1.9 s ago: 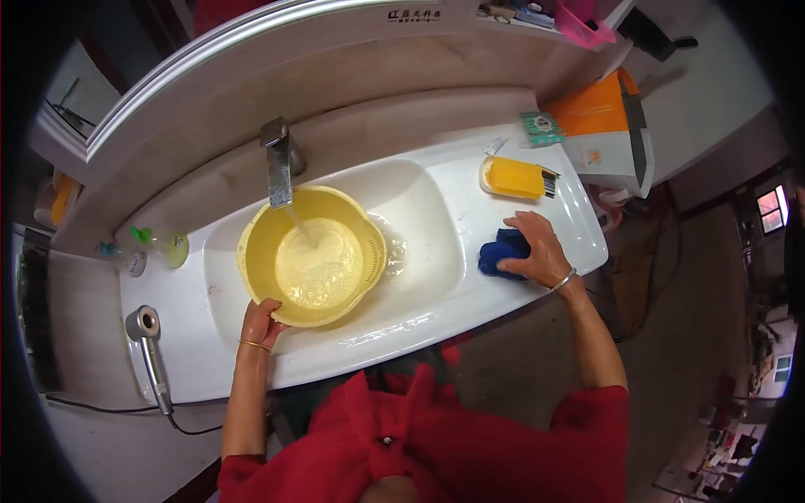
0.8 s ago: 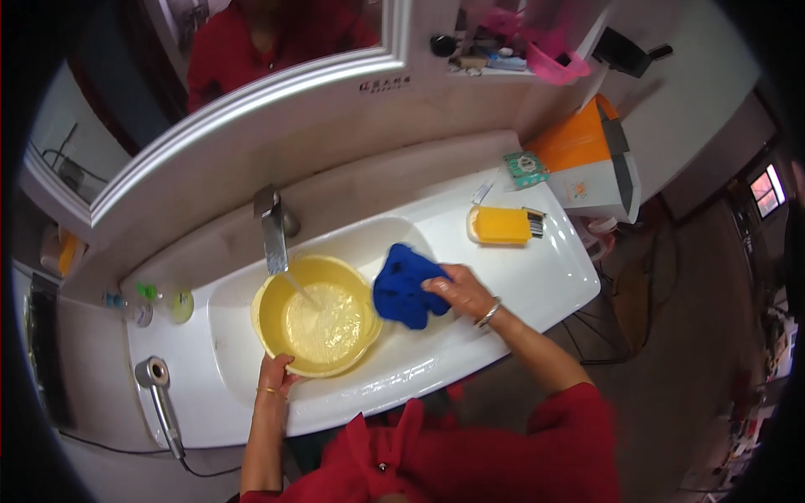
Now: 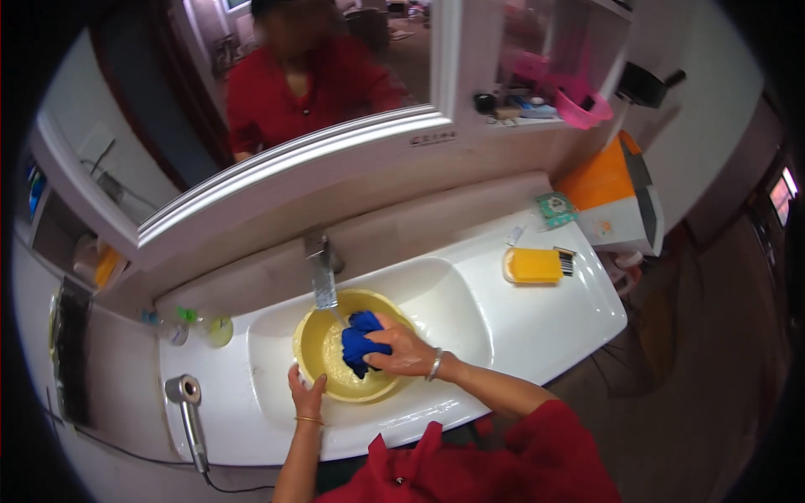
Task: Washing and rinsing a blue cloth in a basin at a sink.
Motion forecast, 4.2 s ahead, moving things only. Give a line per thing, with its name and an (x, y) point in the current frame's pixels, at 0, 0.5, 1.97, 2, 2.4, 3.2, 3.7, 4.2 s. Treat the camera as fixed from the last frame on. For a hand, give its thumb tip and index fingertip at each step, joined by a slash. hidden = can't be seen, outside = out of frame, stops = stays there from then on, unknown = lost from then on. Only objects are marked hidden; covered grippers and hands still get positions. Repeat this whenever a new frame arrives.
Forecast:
blue cloth: (364, 342) (349, 347) (379, 355) (380, 356) (376, 351) (388, 351) (377, 351) (376, 348)
left hand: (326, 380)/(311, 370) (313, 353)/(307, 354) (383, 354)/(378, 335) (389, 352)/(383, 332) (357, 344)/(351, 338) (380, 338)/(376, 332) (376, 358)/(374, 338) (361, 348)/(358, 332)
right hand: (369, 362)/(363, 346) (392, 338)/(397, 329) (376, 327)/(374, 333) (379, 324)/(373, 332) (380, 321)/(372, 328) (386, 317)/(375, 324) (376, 327)/(379, 327) (384, 319)/(376, 326)

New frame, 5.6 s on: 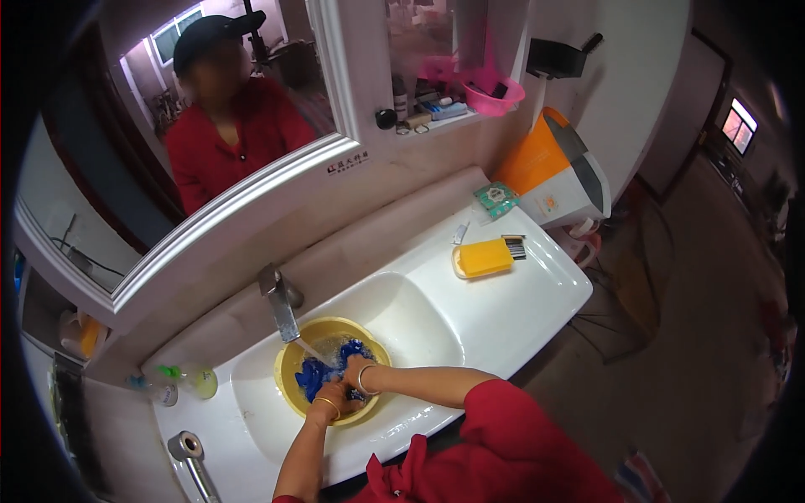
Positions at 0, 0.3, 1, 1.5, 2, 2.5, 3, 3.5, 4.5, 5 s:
blue cloth: (324, 371) (317, 372) (302, 363) (328, 382) (299, 382) (337, 376) (293, 343) (327, 369) (369, 298) (402, 304)
yellow plastic basin: (332, 370) (332, 370) (332, 370) (332, 370) (332, 370) (332, 370) (332, 370) (332, 370) (230, 384) (308, 381)
left hand: (362, 406)/(351, 387) (358, 394)/(350, 376) (247, 357)/(251, 348) (321, 412)/(310, 398) (309, 411)/(301, 404) (314, 408)/(309, 403) (307, 388)/(299, 381) (320, 404)/(316, 400) (250, 413)/(249, 411) (268, 412)/(261, 412)
right hand: (353, 378)/(346, 368) (344, 375)/(345, 372) (321, 333)/(326, 320) (343, 394)/(341, 386) (278, 353)/(285, 352) (335, 376)/(343, 367) (248, 325)/(251, 318) (348, 380)/(352, 368) (384, 222)/(366, 217) (435, 224)/(414, 207)

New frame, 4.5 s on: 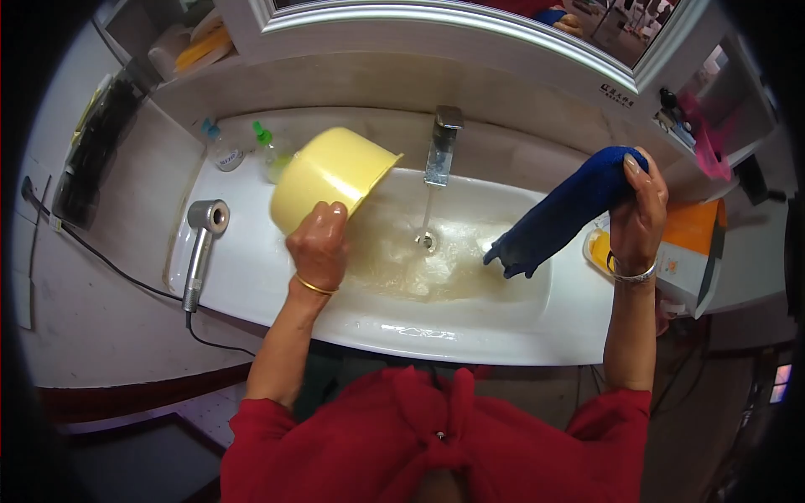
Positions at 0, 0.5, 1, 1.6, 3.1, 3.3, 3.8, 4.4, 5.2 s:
blue cloth: (566, 210) (584, 238) (585, 275) (574, 270) (525, 256) (525, 257) (507, 261) (533, 258) (497, 251)
yellow plastic basin: (330, 182) (392, 234) (425, 239) (407, 239) stops
left hand: (329, 224)/(334, 220) (330, 235)/(325, 230) (376, 250)/(370, 239) (501, 315)/(499, 240) (526, 201)/(540, 217) (539, 210)/(542, 222) (530, 253)/(524, 240) (507, 227)/(500, 228) (478, 241)/(479, 232)
right hand: (635, 168)/(619, 150) (666, 206)/(652, 179) (671, 248)/(654, 227) (675, 229)/(654, 217) (564, 273)/(520, 250) (517, 283)/(511, 263) (487, 274)/(495, 265) (534, 281)/(533, 260) (511, 268)/(499, 250)

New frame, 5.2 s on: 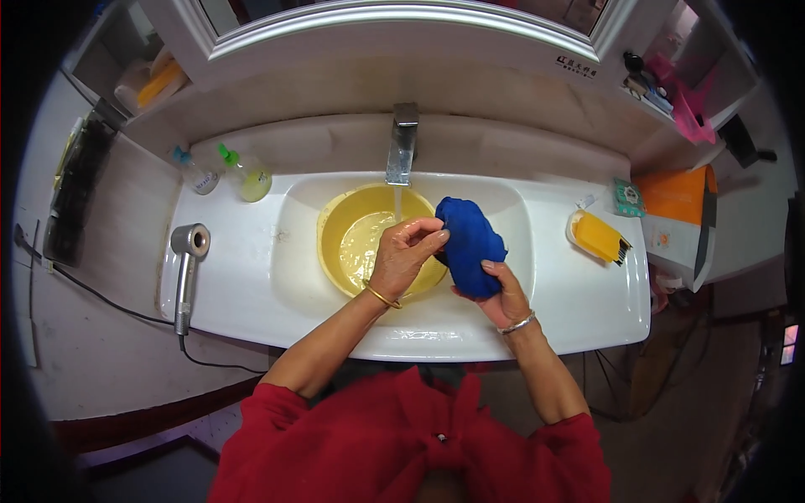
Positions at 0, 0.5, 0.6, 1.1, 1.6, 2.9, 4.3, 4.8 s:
blue cloth: (469, 245) (395, 259) (395, 267) (397, 268) (382, 249) (405, 265) (392, 250) (407, 256)
left hand: (446, 238)/(447, 228) (405, 229)/(408, 227) (401, 243)/(403, 239) (392, 257)/(383, 256) (382, 216)/(376, 219) (412, 221)/(406, 221) (378, 246)/(372, 224) (446, 260)/(441, 248)
right hand: (486, 261)/(473, 244) (437, 230)/(443, 205) (418, 243)/(414, 227) (431, 244)/(434, 241) (418, 242)/(417, 242) (420, 216)/(407, 218) (417, 240)/(427, 215) (414, 230)/(402, 236)

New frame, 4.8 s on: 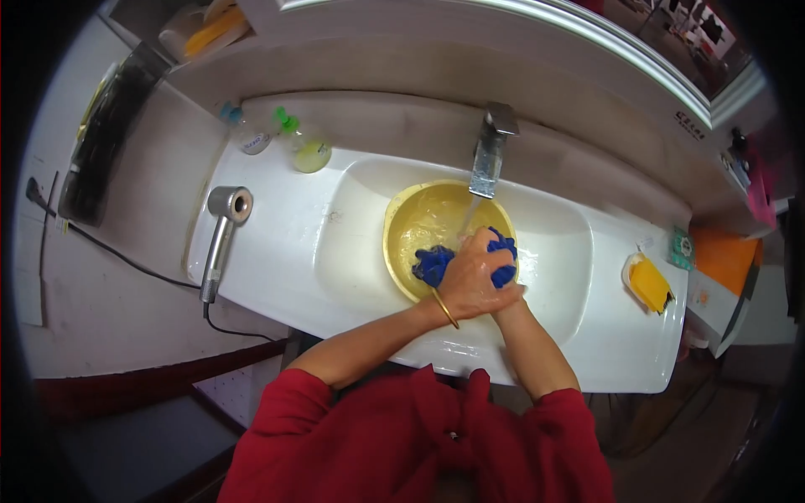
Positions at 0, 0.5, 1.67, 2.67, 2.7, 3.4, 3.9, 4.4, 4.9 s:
blue cloth: (465, 262) (452, 248) (460, 252) (427, 246) (425, 248) (465, 245) (502, 215) (488, 225) (432, 250)
left hand: (509, 280)/(507, 266) (419, 238)/(425, 216) (442, 233)/(443, 224) (431, 232)/(426, 215) (423, 235)/(419, 217) (455, 258)/(454, 233) (429, 182)/(436, 181) (450, 219)/(459, 205) (434, 312)/(428, 298)
right hand: (474, 233)/(460, 236) (506, 243)/(504, 238) (499, 227)/(481, 227) (510, 229)/(510, 217) (517, 225)/(515, 215) (493, 223)/(497, 220) (623, 172)/(618, 157) (566, 218)/(557, 213) (461, 272)/(463, 254)

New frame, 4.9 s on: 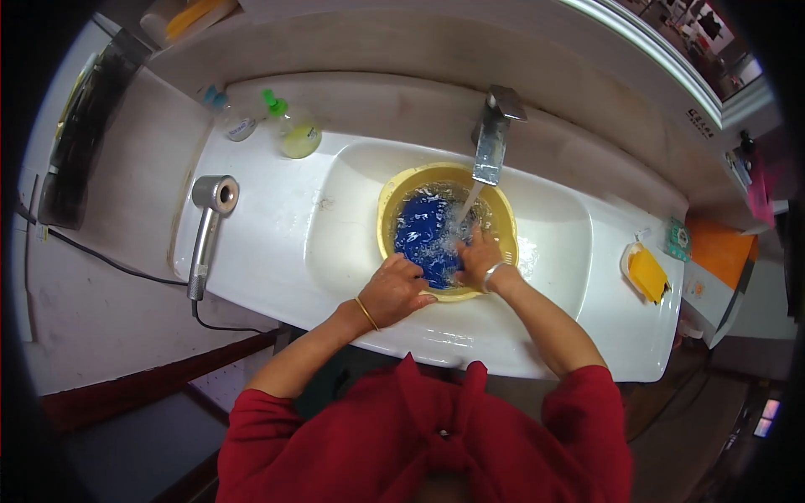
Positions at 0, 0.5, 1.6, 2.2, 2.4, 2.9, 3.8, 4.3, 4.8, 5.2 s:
blue cloth: (426, 236) (455, 232) (460, 245) (458, 244) (460, 235) (472, 252) (458, 246) (473, 240) (453, 243) (420, 219)
left hand: (431, 302)/(425, 288) (438, 255)/(434, 215) (468, 230)/(469, 210) (450, 209)/(441, 202) (435, 230)/(439, 205) (487, 253)/(496, 235) (433, 269)/(443, 247) (516, 285)/(518, 262) (423, 235)/(433, 224) (455, 276)/(444, 254)
right hand: (457, 260)/(459, 241) (492, 236)/(473, 213) (479, 218)/(455, 223) (481, 213)/(466, 214) (494, 220)/(497, 216) (485, 219)/(465, 219) (477, 229)/(485, 218) (489, 219)/(466, 213) (503, 247)/(501, 234) (463, 272)/(464, 257)

